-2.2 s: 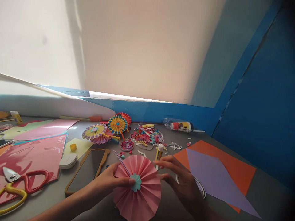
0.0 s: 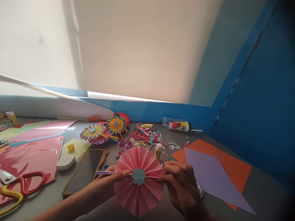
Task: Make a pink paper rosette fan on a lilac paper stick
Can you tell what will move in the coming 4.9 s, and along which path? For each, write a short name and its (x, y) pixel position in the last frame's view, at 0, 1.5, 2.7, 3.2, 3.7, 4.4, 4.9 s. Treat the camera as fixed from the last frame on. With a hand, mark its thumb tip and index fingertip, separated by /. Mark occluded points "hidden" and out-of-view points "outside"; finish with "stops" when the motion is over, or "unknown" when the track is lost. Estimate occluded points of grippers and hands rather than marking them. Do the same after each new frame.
pink paper rosette fan on a lilac stick: (138, 178) (135, 164) (136, 181) (134, 186) (133, 187) (136, 186) (136, 186)
left hand: (131, 169)/(137, 170) (127, 160)/(136, 160) (118, 156)/(118, 165) (121, 158)/(125, 153) (120, 158)/(126, 154) (116, 155)/(117, 156) (116, 157)/(120, 156)
right hand: (167, 173)/(161, 179) (153, 177)/(154, 184) (151, 172)/(152, 173) (140, 201)/(130, 183) (137, 196)/(126, 178) (139, 167)/(129, 154) (137, 167)/(129, 159)

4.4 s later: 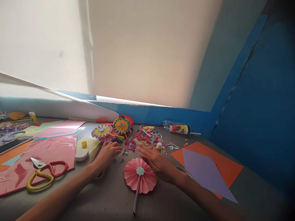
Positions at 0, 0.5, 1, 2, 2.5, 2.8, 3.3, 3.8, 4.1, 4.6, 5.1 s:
left hand: (123, 150)/(124, 152) (123, 152)/(126, 152) (121, 151)/(123, 152) (126, 148)/(127, 149) (128, 148)/(128, 150) (128, 148)/(127, 151) (134, 142)/(135, 138) (133, 143)/(133, 139) unknown
right hand: (143, 158)/(135, 148) (141, 159)/(135, 153) (134, 187)/(130, 166) (146, 155)/(141, 166) (147, 155)/(142, 165) (147, 154)/(143, 164) stops

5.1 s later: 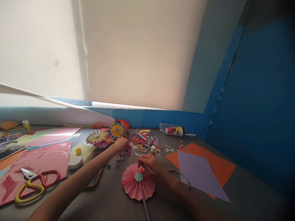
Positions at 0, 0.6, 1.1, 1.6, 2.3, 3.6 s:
small red decoration: hidden (133, 151) (138, 157) (138, 157) (137, 157) (137, 162)
right hand: (140, 159)/(139, 169) (139, 161)/(135, 152) (140, 156)/(135, 153) (141, 155)/(134, 155) (140, 158)/(134, 156) (139, 164)/(135, 160)

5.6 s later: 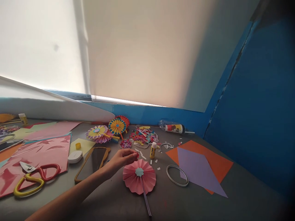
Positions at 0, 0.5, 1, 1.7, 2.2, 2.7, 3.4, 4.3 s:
white tape roll: (177, 176) (177, 176) (177, 176) (151, 166) (140, 153) (139, 151) (134, 153) (149, 155)
small red decoration: (137, 155) (134, 159) (139, 171) stops
left hand: (138, 155)/(138, 157) (136, 151)/(134, 159) (143, 169)/(142, 170) (141, 162)/(150, 163) (139, 157)/(145, 161) (140, 159)/(143, 166) (138, 161)/(140, 166) (137, 155)/(135, 166)

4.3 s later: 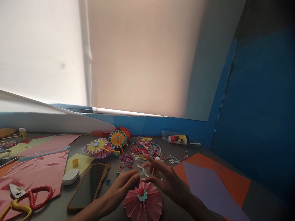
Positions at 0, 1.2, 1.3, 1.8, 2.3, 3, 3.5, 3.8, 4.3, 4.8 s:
white tape roll: (152, 174) (185, 218) stops
uncapped yellow glue stick: (157, 165) (183, 196) (181, 193) (170, 186) (163, 176) (155, 164) (152, 162) (150, 159) stops
small red decoration: (141, 192) (141, 187) (141, 185) (140, 183) (140, 183) (140, 185) (140, 186) (139, 185) (140, 175) (140, 175)
left hand: (139, 173)/(137, 188) (142, 186)/(143, 186) (142, 183)/(143, 184) (141, 181)/(144, 179) (142, 182)/(145, 181) (142, 183)/(144, 180) (143, 186)/(142, 178) (141, 180)/(141, 175) (139, 174)/(141, 172) (140, 177)/(138, 169)
right hand: (148, 178)/(145, 157) (199, 204)/(185, 186) (196, 197)/(180, 177) (178, 191)/(168, 165) unknown

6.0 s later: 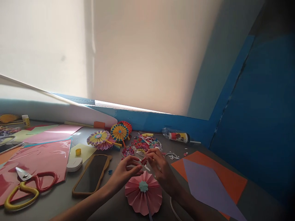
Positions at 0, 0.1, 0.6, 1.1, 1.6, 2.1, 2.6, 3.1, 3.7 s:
small red decoration: (144, 162) (144, 164) (143, 163) (140, 163) (141, 164) (141, 165) (142, 164) (146, 167) (143, 170)
left hand: (142, 165)/(141, 162) (143, 167)/(143, 168) (143, 167)/(144, 166) (140, 164)/(143, 168) (141, 164)/(144, 168) (142, 166)/(144, 169) (142, 164)/(144, 169) (144, 167)/(147, 174) (142, 164)/(144, 174)
right hand: (149, 158)/(146, 162) (150, 156)/(146, 164) (149, 160)/(142, 162) (150, 165)/(140, 162) (148, 166)/(140, 160) (147, 168)/(140, 165) (167, 149)/(165, 150) (157, 155)/(143, 168) (152, 170)/(146, 170)

